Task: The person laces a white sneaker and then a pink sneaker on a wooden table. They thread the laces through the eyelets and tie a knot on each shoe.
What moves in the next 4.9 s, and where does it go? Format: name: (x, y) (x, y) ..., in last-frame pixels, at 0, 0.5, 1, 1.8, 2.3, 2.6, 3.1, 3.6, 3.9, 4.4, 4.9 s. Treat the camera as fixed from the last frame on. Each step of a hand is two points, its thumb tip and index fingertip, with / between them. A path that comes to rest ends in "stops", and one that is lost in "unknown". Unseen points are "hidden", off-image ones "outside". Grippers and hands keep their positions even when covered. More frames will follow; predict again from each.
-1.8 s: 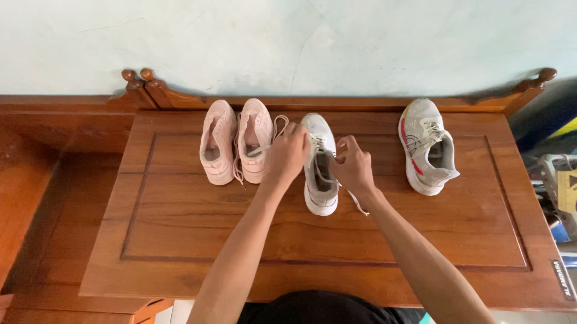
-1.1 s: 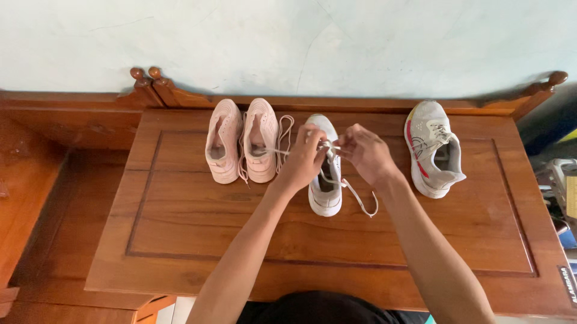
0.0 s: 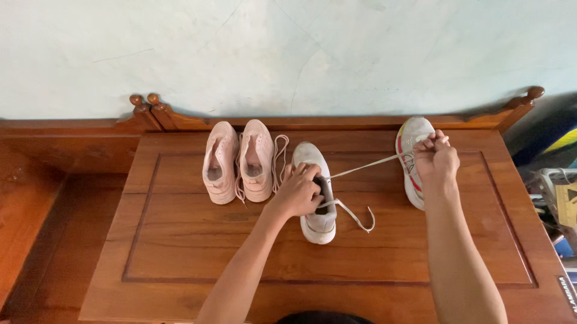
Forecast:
white shoelace: (335, 176) (335, 193) (325, 177) (329, 151) (328, 147) (315, 176) (312, 176) (314, 182) (317, 175) (319, 169) (319, 168)
left hand: (317, 200)/(312, 201) (308, 204)/(310, 201) (306, 123)/(309, 136) (319, 129)/(322, 121) (289, 105)/(302, 119) (240, 121)/(241, 120) (303, 190)/(301, 177) (302, 178)/(298, 183) (298, 151)/(305, 158) (315, 161)/(320, 160) (318, 169)/(312, 157)
right hand: (445, 136)/(438, 130) (407, 126)/(398, 128) (382, 107)/(375, 116) (328, 123)/(330, 135) (342, 129)/(344, 137) (380, 161)/(387, 163) (319, 184)/(322, 182) (346, 194)/(345, 195) (348, 170)/(343, 172) (328, 161)/(326, 156) (323, 164)/(322, 160)

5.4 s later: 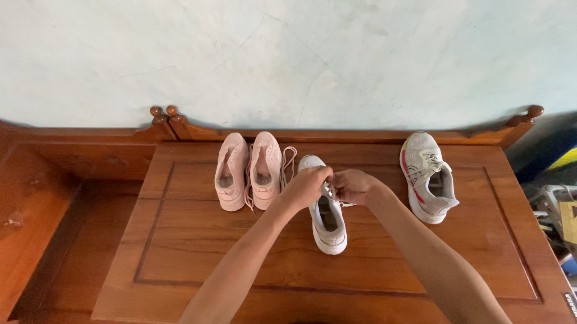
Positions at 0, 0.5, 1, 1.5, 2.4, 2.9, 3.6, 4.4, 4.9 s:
white sneaker with red stripe: (325, 205) (325, 205) (325, 204) (324, 194) (324, 193) (328, 192) (334, 190) (443, 174) (447, 173)
white sneaker with red stripe: (427, 178) (427, 178) (427, 178) (427, 178) (427, 178) (427, 178) (427, 178) (495, 160) (475, 172)
white shoelace: (328, 186) (323, 186) (322, 187) (322, 183) (324, 182) (327, 181) (435, 162) stops
left hand: (323, 183)/(330, 175) (305, 184)/(301, 184) (288, 182)/(291, 185) (285, 180)/(284, 187) (287, 182)/(285, 194) (286, 185)/(285, 188) (330, 193)/(323, 184) (435, 173)/(424, 162) (445, 186)/(436, 174)
right hand: (331, 181)/(325, 180) (347, 185)/(340, 186) (350, 187)/(348, 190) (352, 190)/(350, 190) (364, 179)/(369, 178) (372, 178)/(377, 181) (340, 199)/(351, 193) (530, 179)/(515, 174) (509, 186)/(498, 193)

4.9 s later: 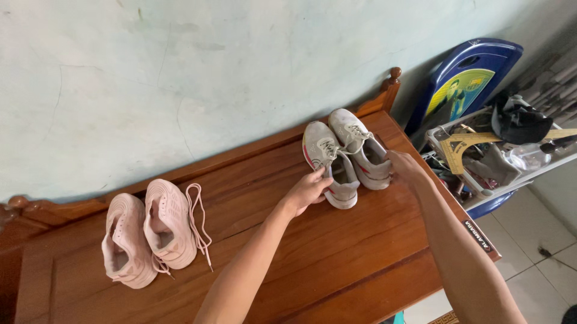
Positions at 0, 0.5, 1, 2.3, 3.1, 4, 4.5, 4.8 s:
white sneaker with red stripe: (331, 165) (332, 167) (320, 175) stops
pink sneaker: (170, 223) (170, 223) (170, 223) (186, 228) (223, 248) stops
pink shoelace: (199, 223) (199, 223) (199, 223) (242, 206) (279, 208) (261, 197) (259, 200) (260, 205)
left hand: (331, 179)/(326, 167) (339, 183)/(330, 169) (256, 194)/(258, 187) (205, 255)/(196, 251) (237, 276)/(234, 275) (214, 246)/(199, 226) (210, 246)/(203, 234) (204, 238)/(199, 228)
right hand: (387, 154)/(383, 161) (380, 163)/(375, 151) (335, 155)/(335, 146) (314, 171)/(312, 163) (290, 215)/(282, 216) (203, 220)/(204, 215) (205, 226)/(205, 228) (201, 219)/(191, 217)

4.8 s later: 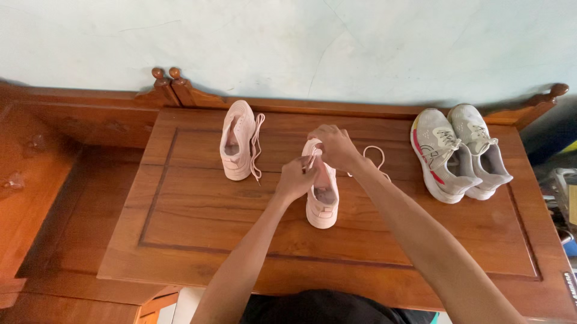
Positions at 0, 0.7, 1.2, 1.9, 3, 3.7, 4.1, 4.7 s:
pink shoelace: (373, 160) (378, 174) (377, 166) (357, 185) (342, 183) (342, 185) (369, 154) (374, 151)
left hand: (317, 165)/(310, 156) (315, 164)/(312, 155) (321, 164)/(321, 162) (302, 161)/(304, 152) stops
right hand: (319, 149)/(311, 143) (323, 163)/(320, 161) (327, 166)/(330, 164) (393, 211)/(391, 209) (353, 210)/(352, 212) (353, 172)/(351, 172) (412, 122)/(412, 123) (443, 135)/(440, 128)

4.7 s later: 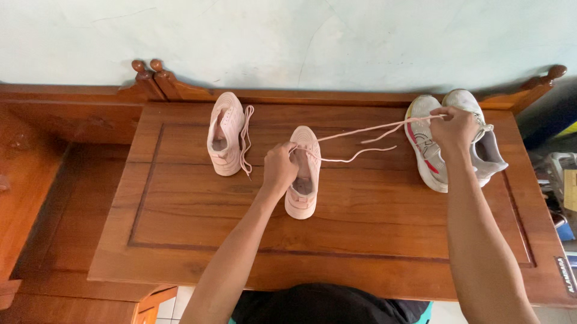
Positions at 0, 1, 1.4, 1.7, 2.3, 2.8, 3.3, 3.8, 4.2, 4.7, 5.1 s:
pink shoelace: (365, 140) (346, 153) (334, 163) (329, 160) (335, 148) (337, 155) (331, 167) stops
left hand: (293, 152)/(296, 144) (295, 150)/(295, 147) (294, 152)/(295, 146) (294, 151)/(294, 144) (298, 154)/(288, 135) (316, 156)/(306, 145) (310, 158)/(303, 144) (303, 154)/(298, 144) (305, 155)/(302, 139) (307, 149)/(302, 155) (295, 151)/(296, 150)
right hand: (435, 120)/(432, 113) (317, 178)/(322, 179) (347, 154)/(341, 155) (339, 128)/(345, 128) (377, 117)/(383, 118) (345, 121)/(339, 128) (322, 144)/(322, 142) (323, 145)/(322, 144) (314, 145)/(315, 144) (312, 148)/(310, 144) (312, 149)/(310, 144)

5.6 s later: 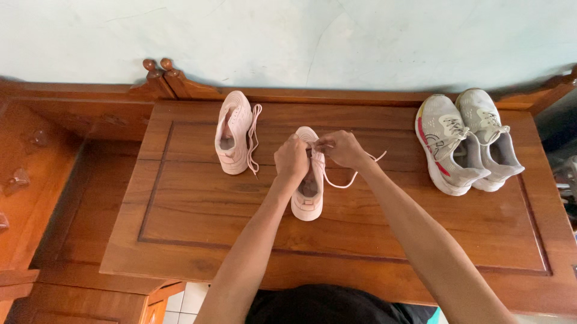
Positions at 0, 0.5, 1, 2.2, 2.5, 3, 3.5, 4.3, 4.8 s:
pink shoelace: (334, 168) (337, 172) (337, 172) (329, 170) (329, 170) (328, 167) (305, 143) (340, 142) (345, 148)
left hand: (303, 150)/(308, 149) (306, 147)/(308, 144) (304, 145)/(304, 143) (306, 149)/(304, 143) (312, 153)/(309, 147) (293, 132)/(286, 133) (231, 98)/(233, 100) (309, 159)/(297, 141) (292, 161)/(299, 148)
right hand: (317, 149)/(315, 144) (312, 148)/(321, 140) (309, 154)/(325, 140) (319, 152)/(327, 139) (318, 151)/(326, 139) (318, 152)/(326, 140) (321, 153)/(327, 140) (418, 85)/(410, 91) (489, 108)/(492, 108)

